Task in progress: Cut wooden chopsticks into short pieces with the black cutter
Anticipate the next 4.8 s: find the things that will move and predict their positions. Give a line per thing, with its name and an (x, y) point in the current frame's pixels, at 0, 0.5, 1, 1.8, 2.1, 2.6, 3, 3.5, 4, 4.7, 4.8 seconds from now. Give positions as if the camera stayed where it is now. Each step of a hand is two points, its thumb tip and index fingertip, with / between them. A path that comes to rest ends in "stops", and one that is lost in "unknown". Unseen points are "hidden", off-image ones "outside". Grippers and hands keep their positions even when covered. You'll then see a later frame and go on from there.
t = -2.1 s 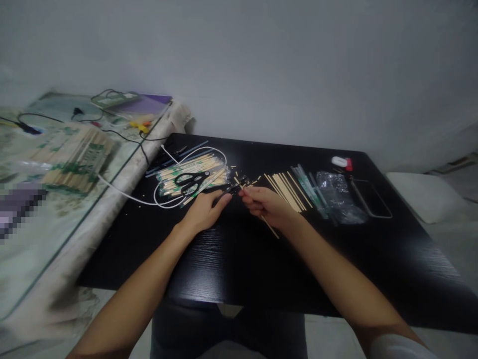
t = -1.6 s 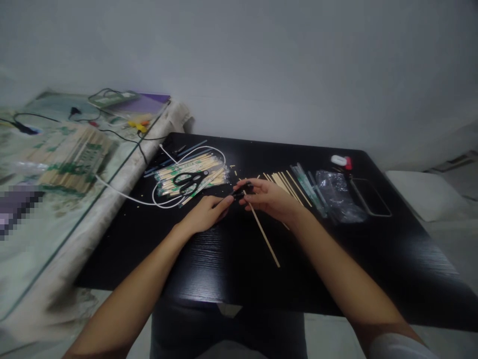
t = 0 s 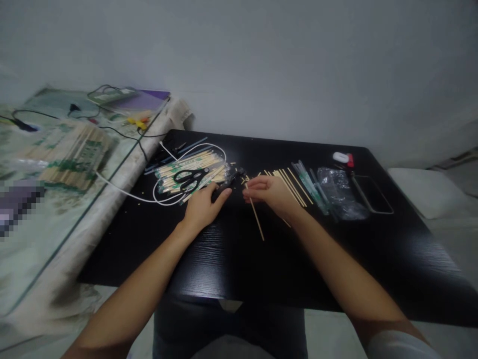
single wooden chopstick: (255, 211) (257, 211) (259, 211) (259, 212) (259, 212) (260, 212) (261, 212) (260, 212) (260, 213) (255, 198) (253, 201)

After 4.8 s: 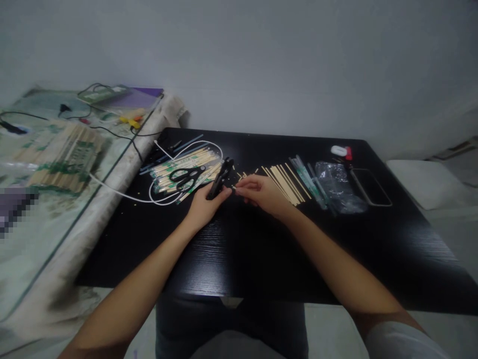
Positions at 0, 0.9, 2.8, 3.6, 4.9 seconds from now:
black cutter pliers: (220, 179) (213, 177) (217, 179) (223, 172) (204, 165)
single wooden chopstick: (250, 197) hidden (260, 191) (232, 198) (236, 201)
single wooden chopstick: hidden (271, 202) (258, 195) (231, 200) (233, 202)
left hand: (230, 188)/(226, 193) (225, 185)/(218, 195) (228, 189)/(222, 194) (237, 188)/(233, 185) (227, 175)/(223, 179)
right hand: (234, 191)/(236, 189) (257, 184)/(261, 188) (251, 178)/(246, 175) (231, 197)/(229, 199) (228, 199)/(224, 201)

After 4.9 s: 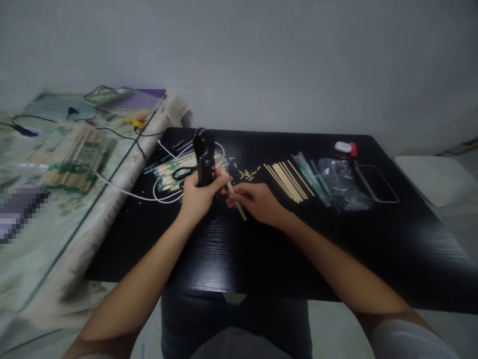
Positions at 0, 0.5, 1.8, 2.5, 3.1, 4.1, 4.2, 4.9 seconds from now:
black cutter pliers: (205, 163) (209, 170) (211, 171) (212, 172) (212, 172) (212, 171) (212, 171) (220, 176)
single wooden chopstick: (237, 198) (250, 195) hidden hidden hidden hidden hidden hidden
single wooden chopstick: (235, 199) (249, 197) hidden hidden hidden hidden hidden hidden
bundle of bare wooden chopsticks: (288, 182) (288, 182) (288, 182) (289, 182) (302, 161) (293, 170) (290, 171) (278, 179)
left hand: (227, 172)/(224, 176) (227, 180)/(225, 189) (227, 182)/(225, 186) (227, 182)/(225, 186) (226, 181)/(225, 186) (226, 181)/(226, 187) (226, 181)/(226, 187) (232, 186)/(226, 194)
right hand: (229, 196)/(225, 198) (248, 196)/(249, 202) (279, 179)/(287, 168) (288, 183)/(289, 175) (287, 148)/(286, 152) (280, 149)/(289, 164) (278, 149)/(288, 166) (262, 163)/(275, 183)

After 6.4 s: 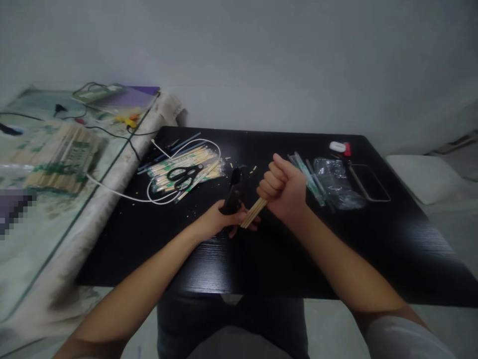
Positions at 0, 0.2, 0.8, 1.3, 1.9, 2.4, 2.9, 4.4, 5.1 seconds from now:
black cutter pliers: (232, 196) (236, 199) (234, 197) (231, 195) (227, 190) (229, 189) (226, 186) (227, 185) (255, 154)
bundle of bare wooden chopsticks: (263, 201) (265, 201) (264, 197) (272, 205) (271, 198) (262, 191) stops
left hand: (250, 215)/(245, 217) (253, 222)/(242, 221) (255, 222)/(239, 218) (244, 220)/(234, 218) (242, 206)/(239, 207) (245, 206)/(241, 206) (244, 205)/(237, 203) (242, 198)/(236, 199) (272, 181)/(256, 185)
right hand: (273, 151)/(288, 180) (273, 150)/(287, 180) (270, 151)/(283, 181) (265, 179)/(283, 214) (253, 178)/(265, 213) (243, 175)/(257, 199) (241, 177)/(255, 199) (242, 182)/(255, 204) (240, 187)/(238, 196)

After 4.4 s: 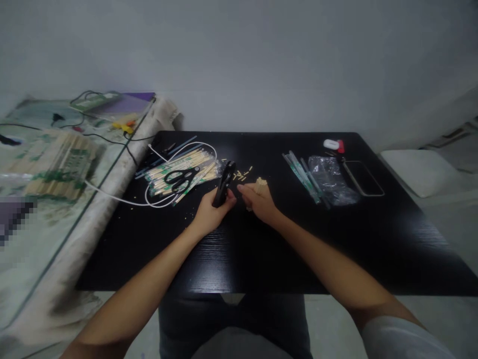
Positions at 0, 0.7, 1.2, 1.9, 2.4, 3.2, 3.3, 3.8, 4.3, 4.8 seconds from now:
black cutter pliers: (223, 185) (289, 154) (279, 154) (245, 162) (197, 177) (193, 183) (199, 184) (214, 199) (223, 198) (223, 198)
bundle of bare wooden chopsticks: (257, 191) (256, 190) (252, 189) (251, 188) (283, 176) (284, 177) (284, 177) (280, 179) stops
left hand: (237, 198)/(233, 199) (264, 180)/(250, 184) (268, 181)/(250, 183) (262, 174)/(251, 176) (221, 185)/(216, 189) (221, 192)/(219, 188) (222, 193)/(221, 188) (226, 204)/(219, 192) (227, 204)/(221, 189) (228, 205)/(224, 189)
right hand: (236, 183)/(250, 203) (235, 188)/(235, 197) (236, 191)/(235, 199) (238, 187)/(241, 198) (279, 178)/(286, 179) (278, 181)/(289, 174) (278, 182)/(289, 174) (259, 190)/(256, 187) (270, 186)/(274, 174) (265, 186)/(278, 172)

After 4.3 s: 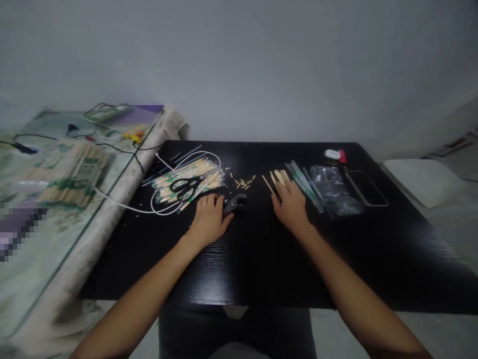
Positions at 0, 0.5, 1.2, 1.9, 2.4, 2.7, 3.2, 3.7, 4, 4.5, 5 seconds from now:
plastic-wrapped chopstick pair: hidden hidden hidden hidden hidden hidden hidden (242, 202) (254, 215) (266, 221) (277, 205)
black-handled scissors: (189, 185) (189, 185) (189, 185) (189, 185) (189, 185) (189, 185) (189, 185) (189, 185) (189, 185) (189, 186) (225, 193)
left hand: (231, 213)/(224, 197) (232, 214)/(228, 198) (221, 200)/(216, 192) (196, 191)/(196, 185) (196, 191)/(195, 188) (200, 190)/(197, 189) (200, 190)/(201, 190) (233, 207)/(235, 206) (218, 194)/(219, 196) (189, 190)/(187, 184) (219, 207)/(215, 197)
right hand: (273, 195)/(277, 183) (268, 195)/(281, 182) (274, 195)/(281, 182) (278, 194)/(273, 185) (276, 194)/(275, 182) (267, 199)/(265, 186) (261, 202)/(255, 196) (251, 209)/(247, 194) (262, 198)/(259, 191) (253, 204)/(252, 207) (270, 190)/(266, 190)

